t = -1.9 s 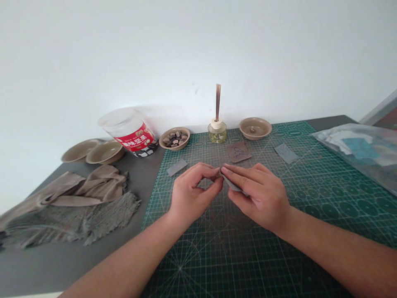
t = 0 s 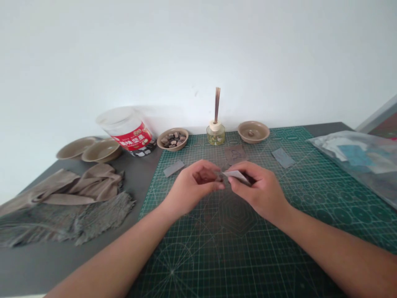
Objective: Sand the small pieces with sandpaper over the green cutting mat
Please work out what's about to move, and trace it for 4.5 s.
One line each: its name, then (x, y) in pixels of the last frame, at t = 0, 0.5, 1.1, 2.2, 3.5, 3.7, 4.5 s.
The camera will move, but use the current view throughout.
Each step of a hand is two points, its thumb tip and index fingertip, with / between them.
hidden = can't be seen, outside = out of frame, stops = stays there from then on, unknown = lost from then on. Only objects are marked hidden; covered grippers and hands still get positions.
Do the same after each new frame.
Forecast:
gray sandpaper sheet: (237, 176) (235, 181) (235, 183) (234, 184) (235, 184) (236, 182) (236, 186)
left hand: (224, 186)/(220, 175) (224, 188)/(223, 181) (222, 189)/(223, 181) (225, 191)/(225, 182) stops
right hand: (231, 180)/(228, 177) (229, 185)/(223, 183) (228, 188)/(223, 187) (228, 189)/(219, 185) (228, 189)/(223, 189) stops

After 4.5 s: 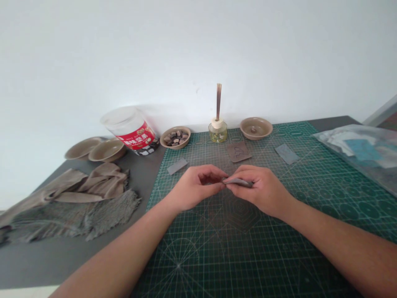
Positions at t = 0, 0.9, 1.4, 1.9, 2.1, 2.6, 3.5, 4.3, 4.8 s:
gray sandpaper sheet: (238, 182) (237, 184) (236, 183) (239, 182) (239, 183) (239, 181) (240, 183) (242, 170) (233, 195)
small dark wooden piece: (223, 181) (223, 184) (222, 181) (223, 180) (223, 181) (224, 179) (224, 182) (220, 171) (224, 176)
left hand: (227, 186)/(228, 180) (227, 190)/(230, 182) (226, 189)/(228, 181) (226, 187)/(228, 180) (227, 189)/(228, 180) (227, 187)/(228, 180) (227, 189)/(226, 181) (225, 178)/(222, 168) (222, 184)/(226, 176)
right hand: (231, 186)/(224, 185) (231, 188)/(223, 185) (232, 188)/(223, 183) (232, 187)/(223, 183) (233, 188)/(224, 186) (234, 186)/(225, 184) (234, 187)/(226, 186) (238, 166)/(235, 169) (227, 185)/(224, 171)

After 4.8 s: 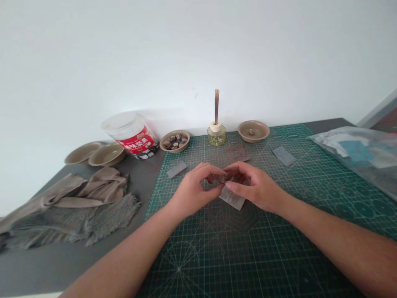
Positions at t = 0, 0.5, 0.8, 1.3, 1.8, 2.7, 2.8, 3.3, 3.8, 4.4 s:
small dark wooden piece: (223, 179) (228, 186) (231, 188) (229, 192) (231, 198) (231, 198) (235, 193) (230, 195) (234, 197) (233, 196)
left hand: (221, 186)/(225, 178) (225, 194)/(229, 187) (222, 191)/(227, 188) (222, 194)/(224, 195) (221, 193)/(225, 190) stops
right hand: (226, 187)/(223, 174) (231, 196)/(230, 181) (232, 196)/(231, 187) (232, 198)/(230, 197) (232, 200)/(236, 202) (235, 200)/(239, 203) (235, 198)/(238, 200) (234, 199)/(236, 201) (236, 202)/(239, 204) (235, 198)/(240, 199)

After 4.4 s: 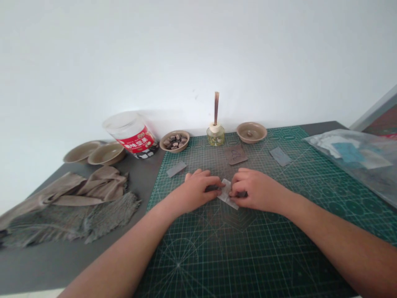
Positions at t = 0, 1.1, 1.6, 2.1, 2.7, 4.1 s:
gray sandpaper sheet: (228, 195) (228, 194) (227, 193) (229, 193) (229, 196) (221, 180)
small dark wooden piece: (231, 195) (234, 193) (229, 192) (234, 186) (237, 173) (239, 174)
left hand: (220, 192)/(222, 189) (220, 193)/(223, 189) (222, 193)/(222, 189) (224, 196)/(225, 186) (219, 199)/(224, 188) (210, 187)/(218, 176)
right hand: (233, 196)/(237, 198) (235, 198)/(236, 199) (235, 196)/(238, 198) (237, 192)/(236, 189) (239, 179)/(236, 174) (243, 180)/(237, 173)

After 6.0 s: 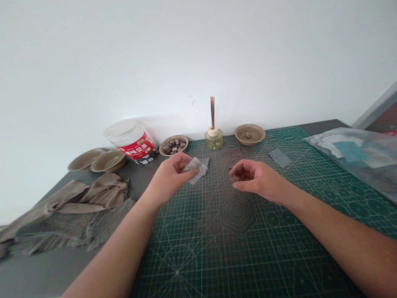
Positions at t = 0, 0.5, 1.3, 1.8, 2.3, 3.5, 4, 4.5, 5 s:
gray sandpaper sheet: (195, 170) (219, 199) (214, 203) (216, 199) (231, 178) (234, 182) (232, 183) stops
small dark wooden piece: (234, 177) (224, 192) (222, 191) (216, 181) (215, 175) (219, 184) stops
left hand: (199, 171)/(195, 167) (223, 204)/(222, 196) (221, 193)/(220, 190) (216, 183)/(209, 178) (217, 182)/(218, 176) (224, 192)/(218, 187) (224, 192)/(221, 185) stops
right hand: (234, 187)/(231, 177) (229, 201)/(221, 194) (225, 196)/(221, 191) (220, 205)/(216, 192) (227, 185)/(223, 179) (229, 189)/(226, 187) (226, 189)/(219, 187) (225, 193)/(218, 192) (226, 190)/(217, 186)

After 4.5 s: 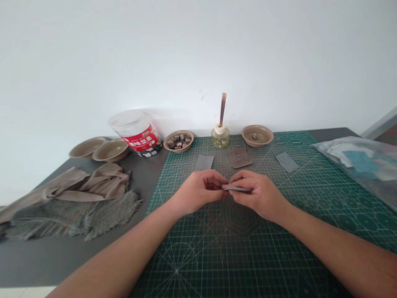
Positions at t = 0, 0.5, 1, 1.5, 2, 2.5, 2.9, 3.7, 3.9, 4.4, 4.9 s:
right hand: (231, 193)/(223, 192) (232, 191)/(223, 185) (232, 192)/(222, 188) (233, 190)/(225, 187) (233, 192)/(225, 188) (235, 189)/(227, 184) (234, 191)/(230, 189) (233, 192)/(230, 194) stops

